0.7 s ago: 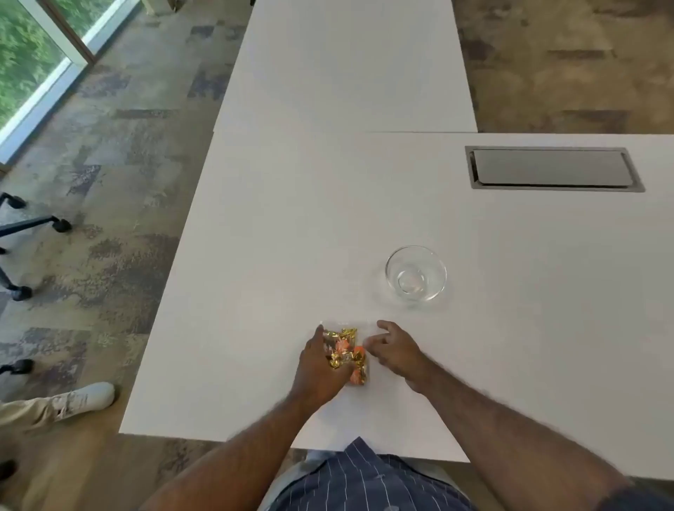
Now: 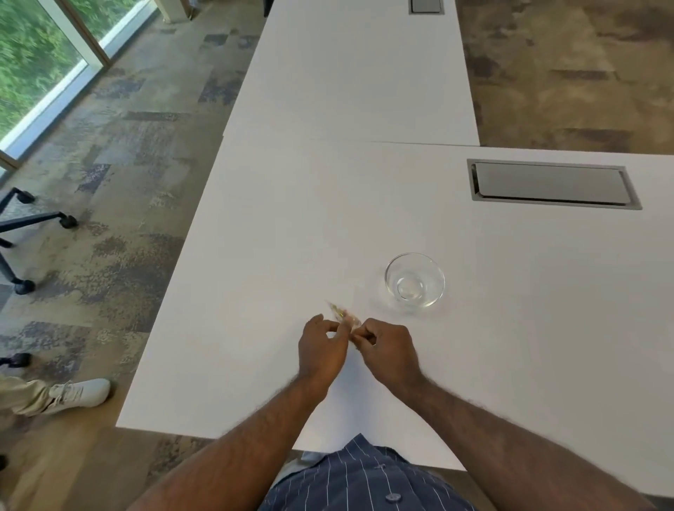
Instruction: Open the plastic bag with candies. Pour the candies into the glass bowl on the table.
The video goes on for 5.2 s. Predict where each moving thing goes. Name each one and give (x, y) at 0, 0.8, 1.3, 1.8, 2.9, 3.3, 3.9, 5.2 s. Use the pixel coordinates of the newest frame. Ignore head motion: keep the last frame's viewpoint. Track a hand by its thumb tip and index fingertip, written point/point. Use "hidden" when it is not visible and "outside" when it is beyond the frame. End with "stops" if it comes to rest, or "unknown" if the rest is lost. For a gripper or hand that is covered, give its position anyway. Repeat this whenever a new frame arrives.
clear plastic bag: (345, 320) (360, 357) (363, 346) (398, 316) (464, 266) (452, 275) (431, 286) (445, 266)
gold and orange wrapped candies: (347, 320) (355, 331) (361, 338) (395, 310) (462, 281) (454, 283) (434, 287) (410, 285)
left hand: (347, 317)/(346, 330) (359, 351)/(359, 354) (341, 335)/(342, 340) (375, 303)/(379, 300) (386, 303)/(387, 278) (390, 305)/(388, 278) (389, 307)/(387, 276) (400, 307)/(396, 277)
right hand: (349, 336)/(358, 342) (367, 341)/(365, 361) (385, 331)/(398, 340) (404, 322)/(390, 322) (473, 272)/(461, 269) (468, 276)/(457, 271) (458, 281)/(456, 275) (461, 238)/(454, 243)

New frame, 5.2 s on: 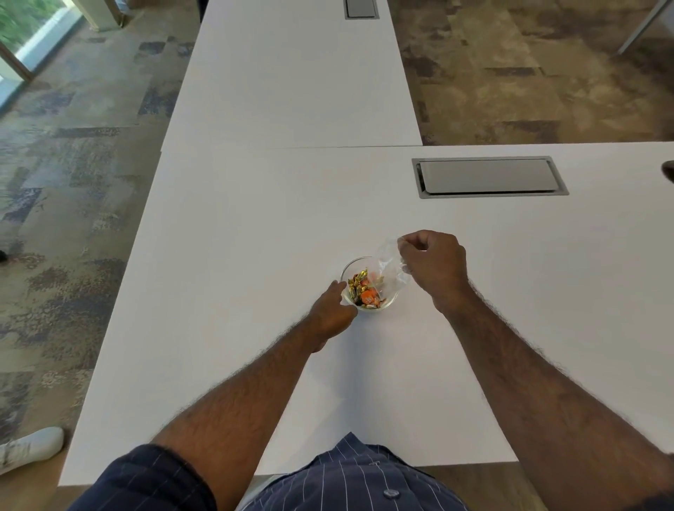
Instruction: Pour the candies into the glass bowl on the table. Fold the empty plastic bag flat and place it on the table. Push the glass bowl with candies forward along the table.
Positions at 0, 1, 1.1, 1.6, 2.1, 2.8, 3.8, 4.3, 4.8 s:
clear plastic bag: (390, 270) (315, 332) (309, 347) (300, 369) (306, 371) (315, 347) (315, 347) (315, 347) hidden
gold and orange wrapped candies: (364, 292) (364, 292) (364, 292) (364, 292) (364, 292) (364, 292) (368, 288) (432, 244) (514, 220)
small glass bowl: (369, 283) (369, 283) (369, 283) (369, 283) (369, 283) (369, 283) (370, 284) (434, 239) (515, 215)
left hand: (355, 314)/(350, 283) (289, 337)/(291, 312) (286, 350)/(290, 326) (300, 372)/(275, 338) (308, 390)/(289, 350) (304, 286)/(307, 272) (339, 274)/(352, 266) (403, 228)/(416, 224) (494, 202)/(500, 203)
right hand: (403, 240)/(398, 245) (335, 348)/(347, 309) (332, 363)/(334, 320) (317, 380)/(320, 337) (319, 392)/(322, 341) (383, 282)/(383, 280) (398, 278)/(384, 269) (464, 237)/(449, 228) (533, 211)/(524, 209)

